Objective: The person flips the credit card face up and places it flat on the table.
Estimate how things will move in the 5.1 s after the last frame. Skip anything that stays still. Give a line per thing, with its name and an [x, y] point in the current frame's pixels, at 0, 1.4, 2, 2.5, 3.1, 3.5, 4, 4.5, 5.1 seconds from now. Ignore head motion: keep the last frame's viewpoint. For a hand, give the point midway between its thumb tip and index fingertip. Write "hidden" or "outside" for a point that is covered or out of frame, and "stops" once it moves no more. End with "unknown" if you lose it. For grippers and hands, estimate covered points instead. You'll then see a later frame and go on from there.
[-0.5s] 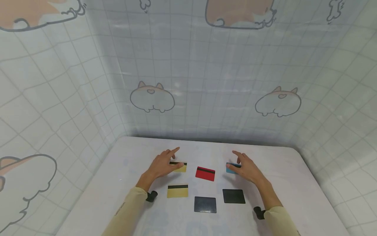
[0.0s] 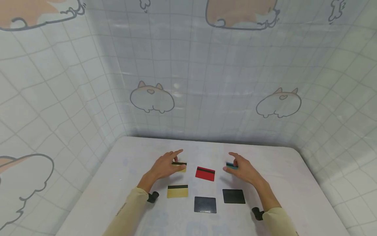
left hand: [179, 159] [186, 167] [190, 173] [191, 173] [192, 174] [193, 174] stops
right hand: [222, 162] [213, 171] [210, 176] [209, 178] [208, 180] [208, 178] stops

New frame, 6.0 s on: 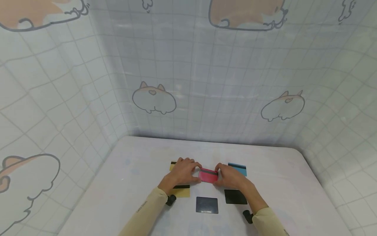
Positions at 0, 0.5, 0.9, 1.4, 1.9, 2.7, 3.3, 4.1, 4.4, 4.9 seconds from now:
right hand: [210, 180] [210, 179] [208, 174] [207, 171] [206, 169] [204, 169] [202, 174] [201, 174] [202, 174] [206, 173]

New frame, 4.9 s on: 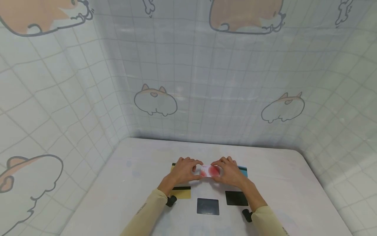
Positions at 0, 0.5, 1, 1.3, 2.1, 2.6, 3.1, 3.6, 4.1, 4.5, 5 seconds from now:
red and white credit card: [210, 171] [209, 172] [206, 176] [206, 176] [207, 177] [211, 173] [216, 169] [220, 168] stops
left hand: [197, 173] [197, 174] [195, 175] [195, 176] [195, 177] [196, 174] [198, 172] [195, 170] [192, 171] [186, 170] [176, 170]
right hand: [207, 174] [208, 176] [208, 179] [208, 178] [208, 179] [210, 176] [210, 174] [210, 173] [205, 173] [202, 172] [197, 173]

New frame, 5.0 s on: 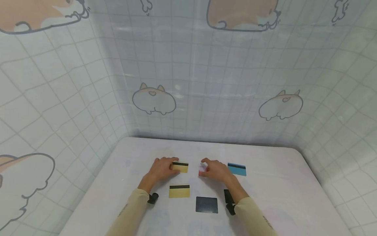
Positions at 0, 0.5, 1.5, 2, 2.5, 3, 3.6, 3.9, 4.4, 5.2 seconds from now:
gold credit card: [180, 167] [180, 167] [180, 167] [189, 154] [191, 155] [191, 156] [194, 155] [194, 156] [195, 155] [200, 163]
left hand: [174, 167] [170, 168] [168, 166] [169, 165] [169, 166] [169, 168] [171, 166] [173, 167] [174, 168] [175, 175]
right hand: [195, 170] [192, 171] [185, 169] [184, 167] [185, 168] stops

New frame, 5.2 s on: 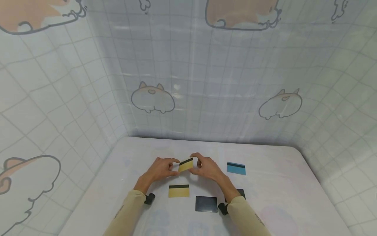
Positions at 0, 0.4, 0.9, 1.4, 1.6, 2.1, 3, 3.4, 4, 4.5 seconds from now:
left hand: [173, 170] [175, 173] [178, 173] [178, 172] [177, 171] [176, 169] [180, 171] stops

